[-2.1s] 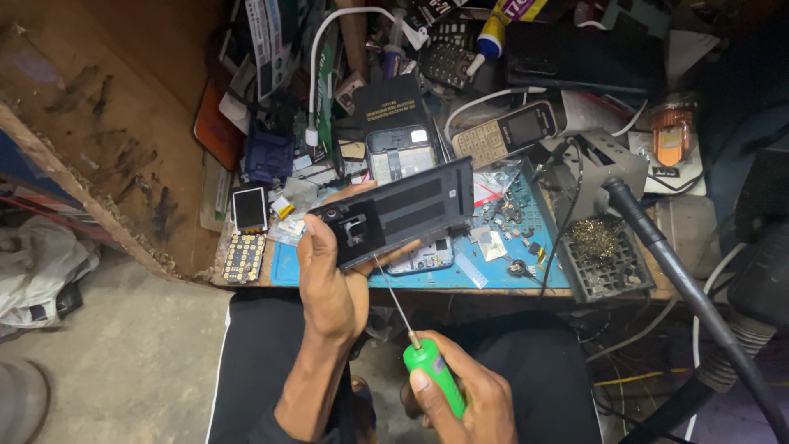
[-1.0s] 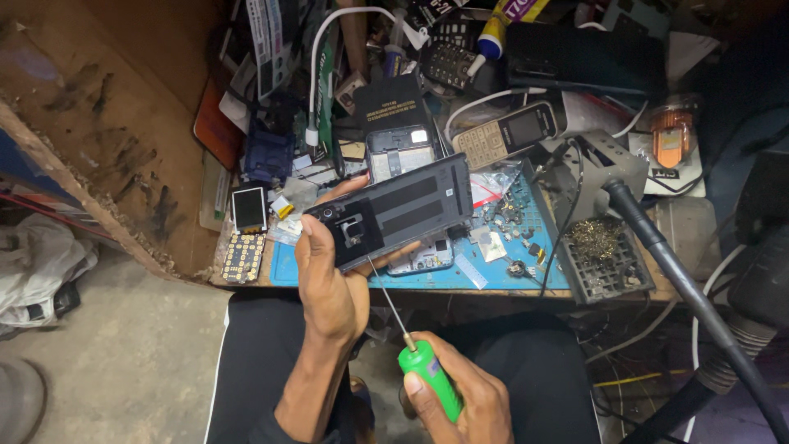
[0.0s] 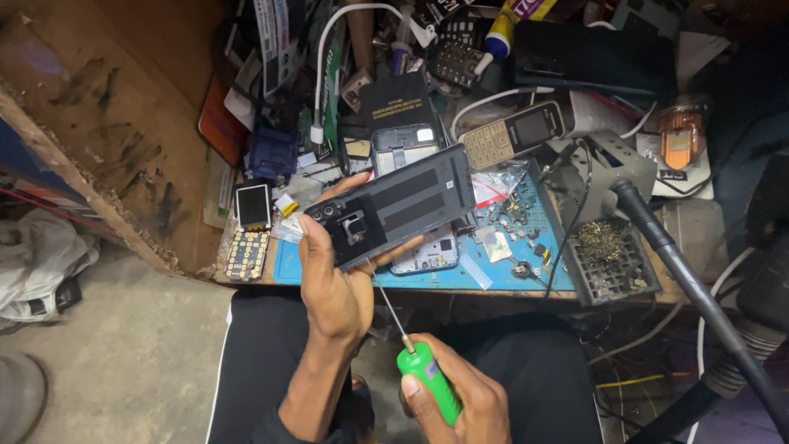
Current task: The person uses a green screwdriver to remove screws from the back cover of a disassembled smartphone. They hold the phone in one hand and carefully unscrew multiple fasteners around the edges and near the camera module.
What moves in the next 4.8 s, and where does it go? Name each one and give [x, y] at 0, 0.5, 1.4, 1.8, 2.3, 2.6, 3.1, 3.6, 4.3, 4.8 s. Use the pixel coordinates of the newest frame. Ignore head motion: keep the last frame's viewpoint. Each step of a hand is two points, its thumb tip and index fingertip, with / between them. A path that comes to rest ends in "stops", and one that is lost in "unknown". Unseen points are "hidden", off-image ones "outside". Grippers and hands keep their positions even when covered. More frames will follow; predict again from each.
right hand: [410, 377]/[418, 339] [400, 381]/[411, 342] [404, 382]/[413, 341] [398, 386]/[406, 348] [409, 379]/[419, 340] [401, 382]/[412, 341] [402, 383]/[413, 343] [402, 382]/[413, 342] [398, 383]/[409, 342] [394, 384]/[404, 345]

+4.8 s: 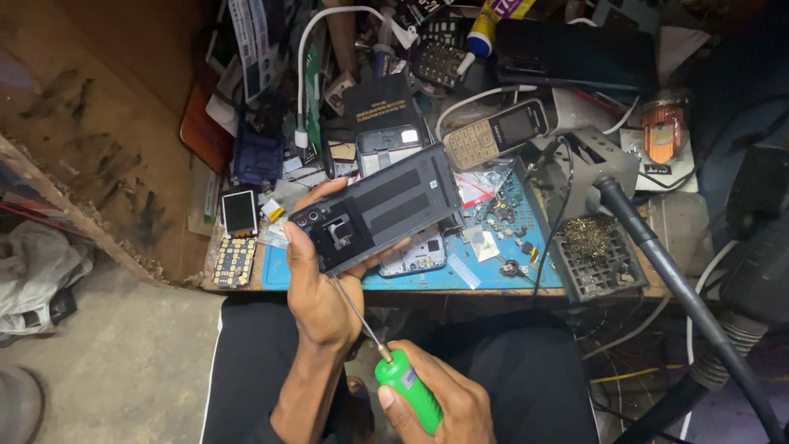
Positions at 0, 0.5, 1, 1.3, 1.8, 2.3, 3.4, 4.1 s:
right hand: [385, 387]/[395, 347] [389, 386]/[400, 345] [392, 387]/[402, 346] [388, 390]/[398, 347] [389, 388]/[399, 347] [394, 392]/[402, 348] [403, 384]/[413, 341] [401, 387]/[408, 344]

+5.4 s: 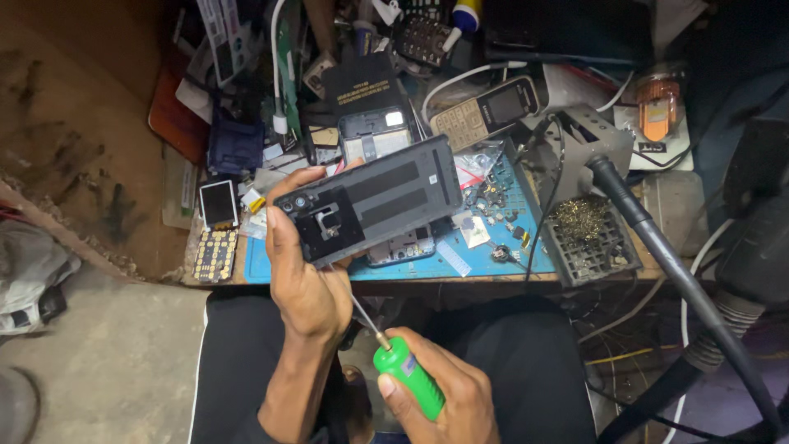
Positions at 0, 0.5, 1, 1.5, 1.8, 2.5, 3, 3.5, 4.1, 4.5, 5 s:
green electric screwdriver: [404, 368] [419, 360] [419, 360] [430, 353] [436, 350] [432, 352] [437, 350] [431, 352] [444, 347] [455, 342] [456, 342]
left hand: [264, 209]/[315, 173] [284, 206]/[329, 162] [281, 209]/[326, 177] [270, 207]/[325, 177] [265, 208]/[319, 180] [264, 211]/[317, 186] [264, 211]/[321, 186] [262, 214]/[315, 189] stops
right hand: [386, 377]/[397, 333] [401, 368]/[413, 327] [400, 366]/[412, 324] [416, 362]/[423, 324] [421, 355]/[428, 317] [416, 356]/[427, 319] [419, 352]/[426, 316] [419, 357]/[429, 320] [428, 347]/[437, 306] [439, 343]/[448, 305] [441, 341]/[447, 302]

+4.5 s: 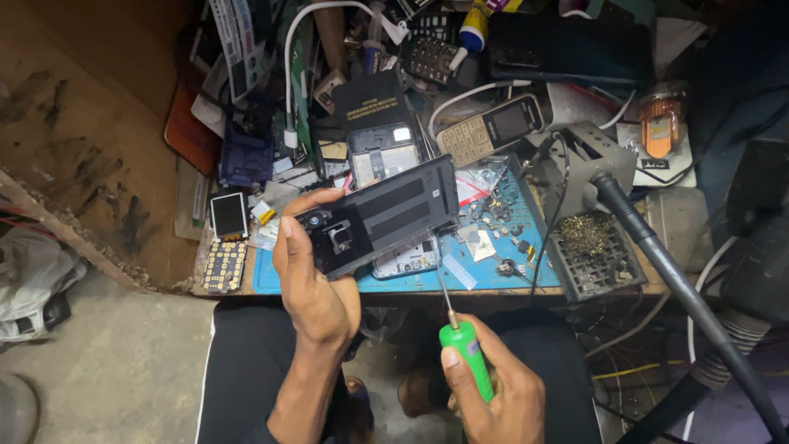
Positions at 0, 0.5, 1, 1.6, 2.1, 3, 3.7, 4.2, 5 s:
green electric screwdriver: [464, 353] [465, 353] [435, 367] [440, 364] [435, 370] [430, 374] [433, 372] [442, 366] [445, 364]
right hand: [448, 353]/[456, 315] [450, 351]/[456, 312] [418, 370]/[430, 332] [424, 367]/[436, 330] [418, 372]/[431, 335] [409, 380]/[422, 338] [412, 373]/[427, 334] [428, 372]/[437, 331] [431, 362]/[443, 324]

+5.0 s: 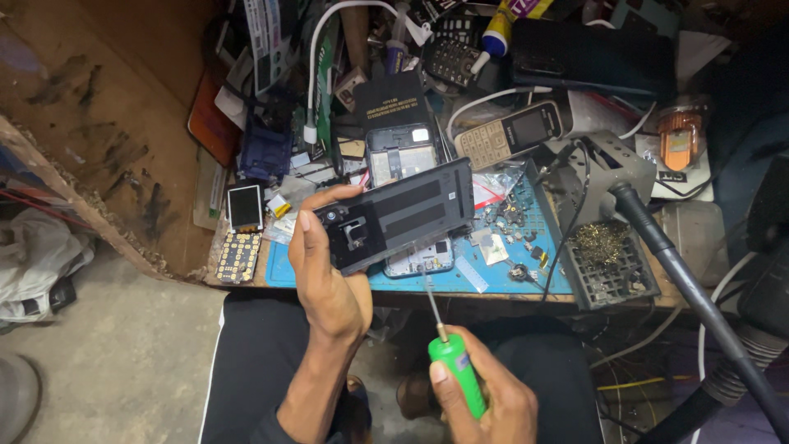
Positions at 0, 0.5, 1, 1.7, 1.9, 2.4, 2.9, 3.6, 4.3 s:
dark gray smartphone back cover: [394, 215] [394, 216] [398, 222] [442, 273] [438, 274] [442, 266] [480, 258] [510, 291] [518, 307]
green electric screwdriver: [454, 365] [461, 364] [455, 366] [437, 373] [431, 376] [427, 387] [435, 389] [445, 384] [446, 387]
left hand: [298, 213]/[353, 194] [299, 213]/[352, 196] [325, 213]/[331, 190] [396, 241]/[397, 256] [378, 238]/[385, 255] [357, 231]/[372, 255] [383, 247]/[405, 247] [401, 266]/[425, 270] [415, 265]/[435, 274]
right hand: [440, 362]/[452, 324] [443, 361]/[456, 325] [453, 368]/[449, 324] [434, 388]/[428, 339] [428, 392]/[418, 344] [448, 397]/[400, 365] [458, 407]/[413, 360] [463, 399]/[422, 353] [471, 401]/[422, 356]

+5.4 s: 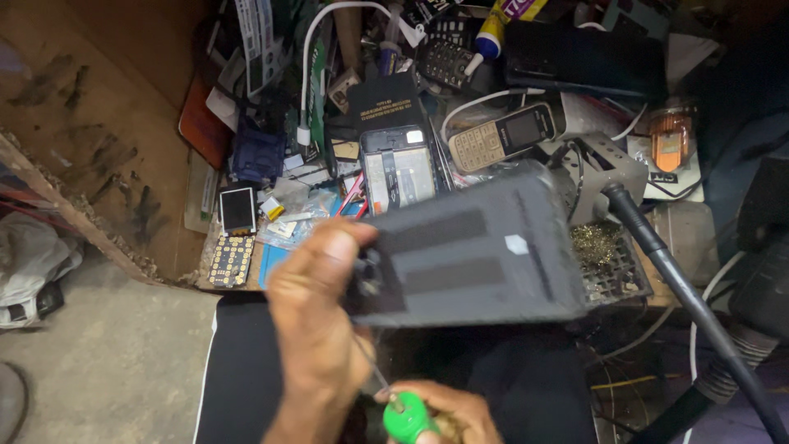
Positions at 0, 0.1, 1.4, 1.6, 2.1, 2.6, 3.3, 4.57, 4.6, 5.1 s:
dark gray smartphone back cover: [459, 257] [434, 271] [512, 319] [498, 311] [464, 283] [498, 297] [446, 242] [424, 257] [424, 257] [427, 264]
green electric screwdriver: [408, 419] [404, 420] [449, 386] [443, 385] [438, 379] [478, 382] [503, 365] [457, 364] [457, 362] [466, 360]
left hand: [344, 243]/[365, 242] [311, 244]/[344, 244] [431, 280]/[439, 277] [417, 275]/[426, 271] [393, 262]/[397, 260] [408, 265]/[423, 280] [439, 279]/[421, 259] [426, 265]/[419, 231] [426, 265]/[420, 231] [427, 269]/[421, 243]
right hand: [416, 440]/[390, 398] [415, 418]/[389, 394] [460, 405]/[427, 363] [452, 404]/[432, 350] [422, 393]/[437, 345] [475, 406]/[484, 347] [498, 379]/[506, 328] [466, 367]/[447, 331] [467, 366]/[448, 332] [474, 364]/[455, 328]

